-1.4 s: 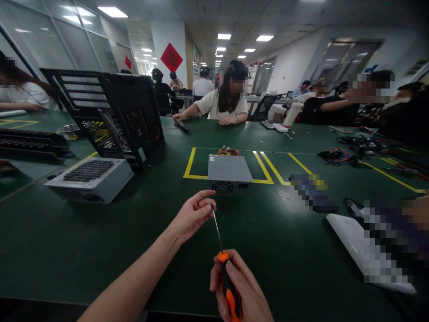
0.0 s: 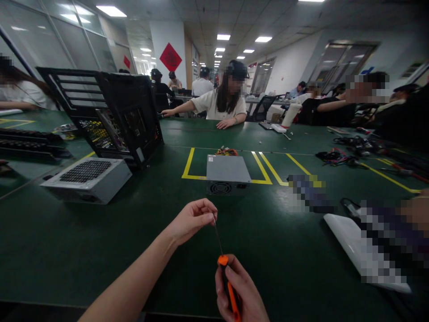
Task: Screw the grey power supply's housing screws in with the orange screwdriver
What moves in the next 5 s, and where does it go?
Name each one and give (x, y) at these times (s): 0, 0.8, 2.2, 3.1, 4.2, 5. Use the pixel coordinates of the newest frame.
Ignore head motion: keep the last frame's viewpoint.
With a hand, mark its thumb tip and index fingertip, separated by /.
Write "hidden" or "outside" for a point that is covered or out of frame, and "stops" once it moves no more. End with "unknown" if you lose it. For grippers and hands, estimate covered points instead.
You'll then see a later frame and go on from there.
orange and black screwdriver: (229, 283) (227, 279) (228, 262) (249, 233) (248, 226) (253, 217)
left hand: (213, 218)/(214, 212) (217, 212)/(219, 204) (214, 204)/(217, 209) (217, 206)/(222, 206) (219, 210)/(223, 208) (222, 198)/(226, 193)
right hand: (226, 263)/(220, 266) (226, 258)/(216, 262) (224, 243)/(221, 247) (246, 219)/(240, 220) (245, 213)/(241, 214) (251, 222)/(249, 210)

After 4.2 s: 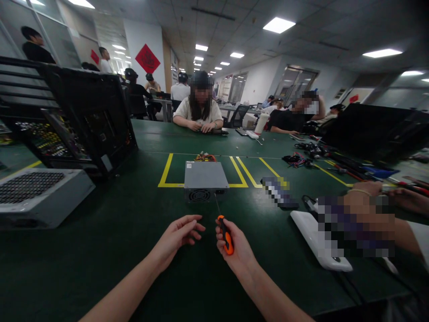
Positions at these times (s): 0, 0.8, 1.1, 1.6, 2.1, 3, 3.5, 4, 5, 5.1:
orange and black screwdriver: (225, 233) (230, 224) (223, 224) (218, 236) (219, 234) stops
left hand: (196, 220)/(201, 217) (199, 207)/(203, 200) (206, 195)/(211, 183) (198, 196)/(205, 187) (198, 196)/(205, 186) unknown
right hand: (223, 220)/(218, 221) (228, 229)/(225, 217) (217, 230)/(217, 222) (212, 248)/(212, 242) (216, 250)/(214, 240) (218, 247)/(216, 235) (215, 247)/(216, 238) (215, 248)/(214, 238) (215, 242)/(214, 237) (214, 244)/(213, 232)

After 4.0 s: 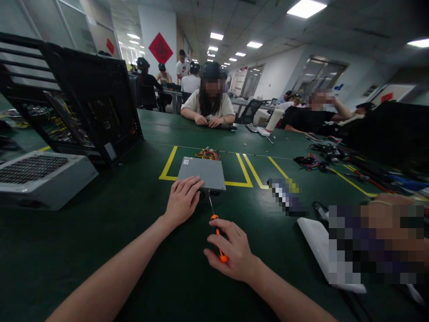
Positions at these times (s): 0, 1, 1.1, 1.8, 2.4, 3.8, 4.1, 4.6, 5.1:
orange and black screwdriver: (219, 236) (220, 233) (219, 234) (217, 229) (217, 229) (216, 230) (214, 233) (212, 231) (209, 233)
right hand: (209, 250)/(210, 240) (211, 243)/(210, 238) (209, 245)/(208, 233) (211, 240)/(208, 229) (213, 238)/(209, 230) (211, 238)/(207, 227) (209, 238)/(205, 236) (210, 238)/(207, 234) (203, 245)/(200, 240)

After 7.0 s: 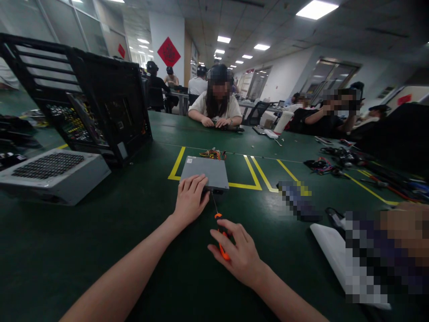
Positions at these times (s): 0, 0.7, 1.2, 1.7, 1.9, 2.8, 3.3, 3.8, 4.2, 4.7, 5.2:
orange and black screwdriver: (222, 235) (224, 228) (224, 228) (226, 227) (227, 225) (225, 225) (230, 222) (228, 218) (228, 224) (228, 220) (228, 224)
right hand: (214, 245)/(215, 234) (218, 240)/(213, 240) (220, 238)/(212, 236) (223, 234)/(215, 234) (223, 233)/(216, 231) (222, 235)/(217, 232) (226, 233)/(221, 230) (229, 230)/(225, 228) (228, 231)/(223, 227) (227, 231)/(219, 227) (226, 233)/(218, 228)

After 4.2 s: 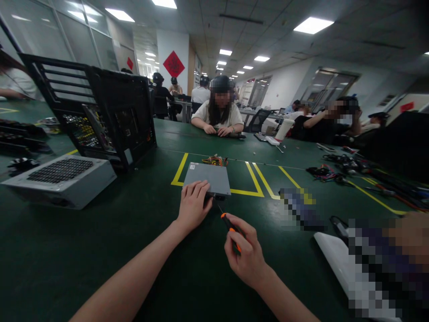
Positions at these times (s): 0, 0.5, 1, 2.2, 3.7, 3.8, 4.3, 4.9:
orange and black screwdriver: (231, 230) (230, 226) (231, 230) (229, 228) (260, 210) (259, 209) (244, 230) (219, 259)
left hand: (211, 198)/(212, 186) (211, 198)/(213, 186) (211, 198)/(213, 186) (211, 198)/(212, 186) (212, 225)/(212, 223) (212, 224)/(211, 223) (197, 201)/(196, 199) (186, 206)/(187, 206)
right hand: (230, 237)/(226, 233) (230, 237)/(222, 233) (229, 239)/(220, 234) (231, 232)/(225, 224) (264, 214)/(259, 205) (263, 213)/(257, 206) (247, 227)/(238, 226) (218, 250)/(210, 259)

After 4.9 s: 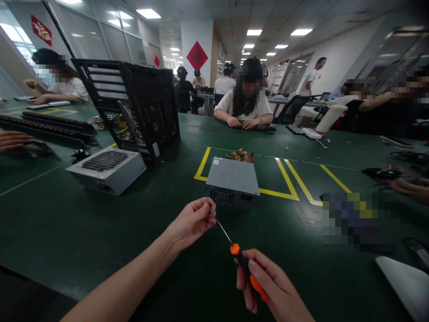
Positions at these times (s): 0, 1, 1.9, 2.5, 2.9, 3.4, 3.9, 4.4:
orange and black screwdriver: (247, 269) (248, 277) (248, 272) (233, 291) (234, 292) (235, 291) (252, 264) (255, 252)
left hand: (211, 205)/(211, 205) (222, 212)/(221, 214) (224, 214)/(228, 209) (222, 213)/(226, 219) (224, 214)/(227, 219) (224, 214)/(227, 219) (221, 211)/(226, 211) (223, 212)/(227, 212)
right hand: (246, 260)/(236, 265) (243, 256)/(231, 265) (250, 251)/(238, 254) (232, 270)/(223, 274) (233, 269)/(223, 273) (233, 269)/(223, 273) (256, 245)/(245, 246) (258, 236)/(250, 237)

